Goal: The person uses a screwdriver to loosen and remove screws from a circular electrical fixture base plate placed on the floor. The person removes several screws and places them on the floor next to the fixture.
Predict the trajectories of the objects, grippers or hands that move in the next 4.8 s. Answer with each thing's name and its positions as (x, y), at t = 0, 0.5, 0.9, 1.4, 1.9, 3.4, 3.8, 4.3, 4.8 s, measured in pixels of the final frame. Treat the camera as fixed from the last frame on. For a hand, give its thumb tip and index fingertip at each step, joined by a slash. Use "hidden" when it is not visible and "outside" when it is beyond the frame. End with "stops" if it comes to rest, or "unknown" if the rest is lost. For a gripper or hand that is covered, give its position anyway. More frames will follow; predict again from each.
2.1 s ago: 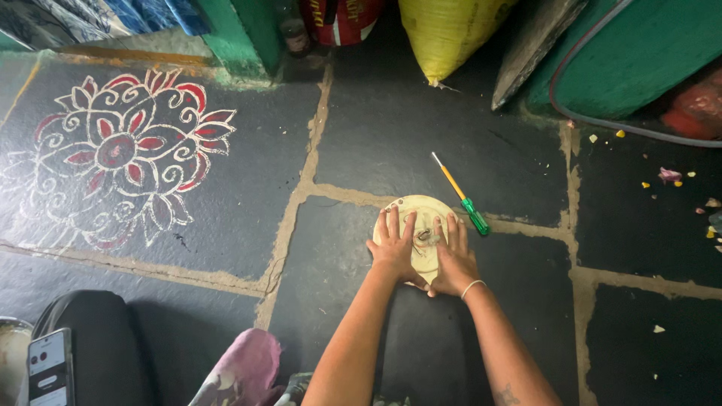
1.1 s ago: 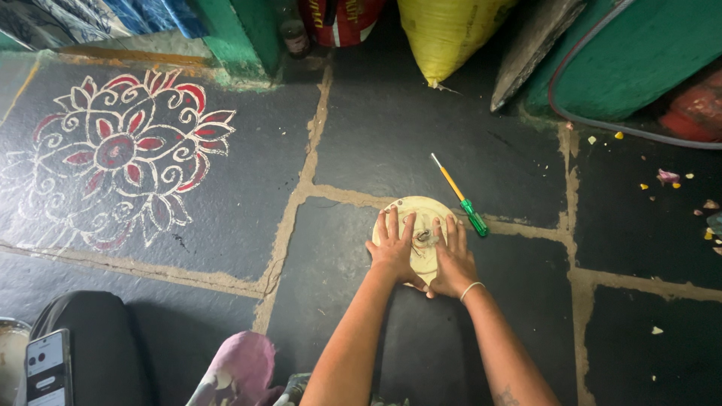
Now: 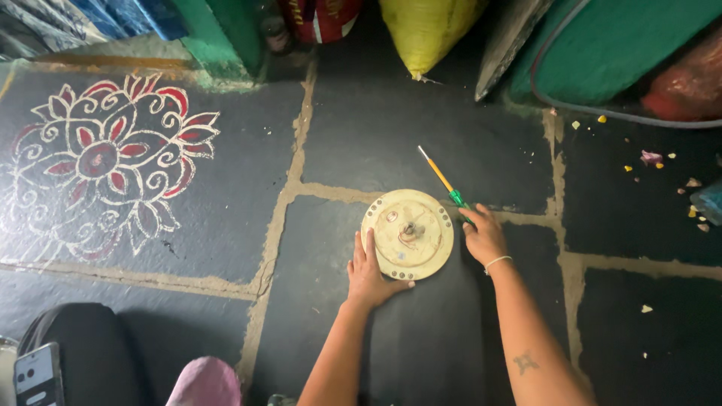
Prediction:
screwdriver with green handle and yellow shaft: (451, 191) (461, 231) (483, 222) (462, 233) (395, 211) (539, 249) (540, 250) (550, 249) (547, 251)
left hand: (414, 288)/(365, 228) (381, 268)/(377, 216) (427, 207)/(428, 194) (455, 209)/(477, 218) (386, 195)/(401, 200) (475, 255)/(485, 242) (482, 254)/(492, 243) (480, 257)/(484, 254) (485, 262)/(488, 261)
right hand: (465, 226)/(463, 210) (458, 256)/(473, 253) (476, 241)/(467, 243) (466, 256)/(446, 265) (406, 276)/(401, 264) (630, 248)/(617, 237) (629, 247)/(623, 234) (635, 240)/(641, 226) (613, 239)/(625, 227)

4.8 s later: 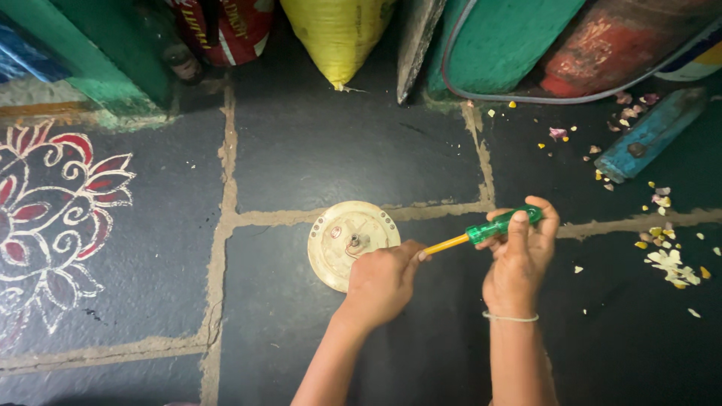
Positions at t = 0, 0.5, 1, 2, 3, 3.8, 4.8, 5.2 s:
screwdriver with green handle and yellow shaft: (469, 236) (469, 228) (466, 200) (412, 185) (404, 197) (415, 210) (418, 196) (394, 213)
left hand: (420, 257)/(424, 255) (417, 246)/(421, 235) (386, 267)/(335, 212) (383, 273)/(339, 212) (382, 275)/(344, 211) (377, 283)/(349, 213) stops
right hand: (522, 213)/(530, 200) (503, 210)/(524, 186) (484, 189)/(516, 169) (418, 178)/(434, 158) (416, 198)/(415, 187) (424, 220)/(437, 209) (427, 205)/(430, 195) (425, 210)/(429, 207)

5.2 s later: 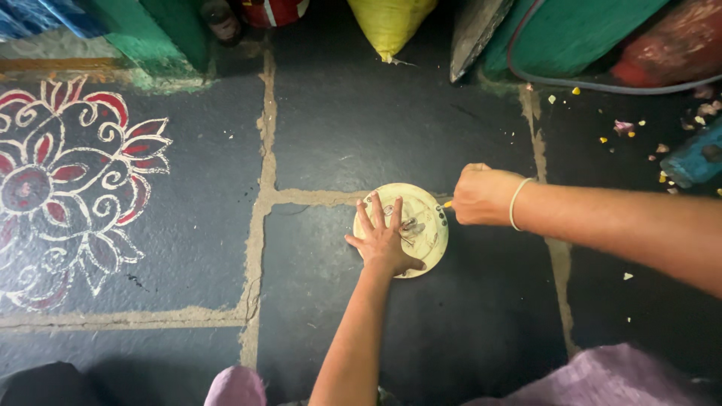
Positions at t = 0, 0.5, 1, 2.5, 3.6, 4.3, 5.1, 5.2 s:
screwdriver with green handle and yellow shaft: (451, 204) (469, 190) (508, 187) (483, 193) (484, 180) (483, 180) (484, 179) (483, 191)
right hand: (486, 204)/(492, 201) (462, 170)/(481, 158) (527, 177)/(540, 175) (491, 188)/(511, 161) (506, 175)/(510, 147) (496, 165)/(509, 140) (478, 164)/(510, 154) (479, 170)/(510, 159)

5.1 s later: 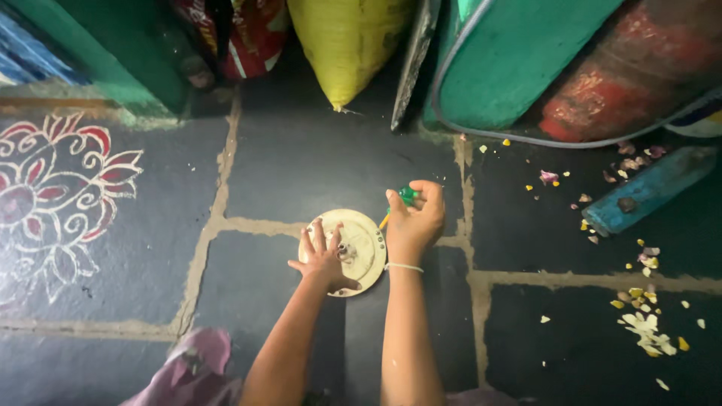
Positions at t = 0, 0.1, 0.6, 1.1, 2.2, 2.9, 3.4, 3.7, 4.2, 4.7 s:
screwdriver with green handle and yellow shaft: (394, 206) (393, 217) (387, 220) (382, 222) (414, 242) (412, 242) (411, 240) (406, 240) (405, 240) (395, 238)
left hand: (359, 292)/(337, 225) (361, 295)/(338, 228) (358, 290)/(349, 220) (342, 287)/(349, 222) (351, 284)/(356, 225) (359, 285)/(354, 226) stops
right hand: (389, 194)/(413, 187) (390, 199)/(412, 191) (403, 216)/(408, 195) (397, 221)/(399, 203) (428, 243)/(444, 230) (424, 237)/(445, 230) (421, 234)/(442, 228) (416, 230)/(436, 225) (414, 231)/(433, 228) (402, 231)/(420, 228)

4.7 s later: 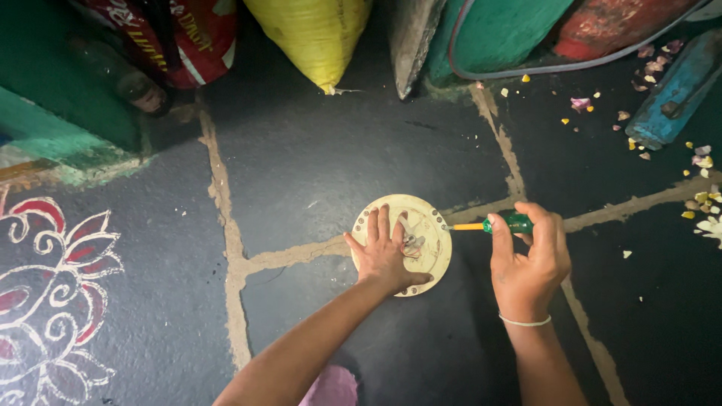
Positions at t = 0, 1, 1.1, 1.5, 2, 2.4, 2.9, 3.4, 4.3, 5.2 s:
screwdriver with green handle and yellow shaft: (487, 226) (469, 221) (482, 216) (484, 220) (491, 218) (507, 214) (514, 252) (501, 255) (474, 269) (483, 232)
left hand: (430, 283)/(396, 218) (425, 282)/(397, 216) (426, 283)/(396, 216) (425, 282)/(395, 215) (427, 281)/(395, 215) (414, 285)/(386, 222) (412, 292)/(384, 219) (413, 291)/(383, 223) (412, 291)/(387, 217) (425, 285)/(375, 218)
right hand: (493, 214)/(520, 205) (492, 193)/(489, 212) (496, 188)/(511, 199) (503, 222)/(496, 206) (508, 216)/(516, 192) (533, 212)/(550, 193) (535, 244)/(553, 226) (517, 250)/(531, 231) (475, 264)/(493, 260) (502, 190)/(506, 227)

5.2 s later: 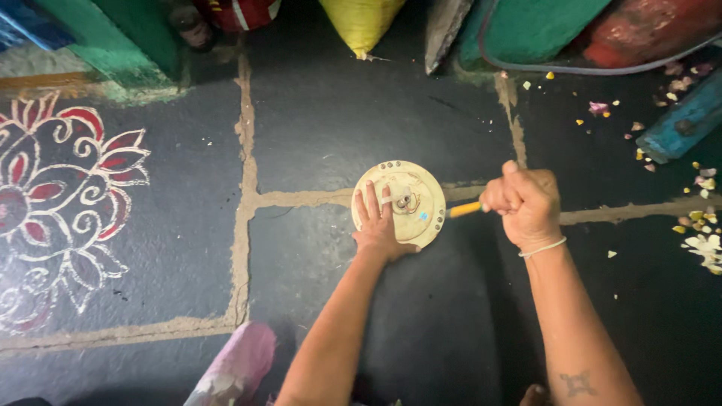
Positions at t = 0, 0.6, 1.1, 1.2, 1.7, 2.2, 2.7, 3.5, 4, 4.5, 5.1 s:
screwdriver with green handle and yellow shaft: (481, 205) (510, 212) (492, 208) (493, 207) (467, 207) (467, 216) (490, 209) (501, 209) (485, 218) stops
left hand: (419, 255)/(384, 185) (419, 259)/(384, 185) (418, 258)/(385, 185) (418, 257)/(384, 184) (417, 258)/(387, 185) (407, 263)/(395, 185) (414, 259)/(388, 182) stops
right hand: (506, 168)/(504, 204) (568, 183)/(555, 222) (543, 180)/(531, 220) (544, 180)/(532, 220) (505, 173)/(493, 217) (492, 179)/(502, 210) (504, 200)/(513, 190) (523, 207)/(536, 188) (506, 219)/(518, 199) (505, 219)/(520, 202) (501, 221)/(517, 207)

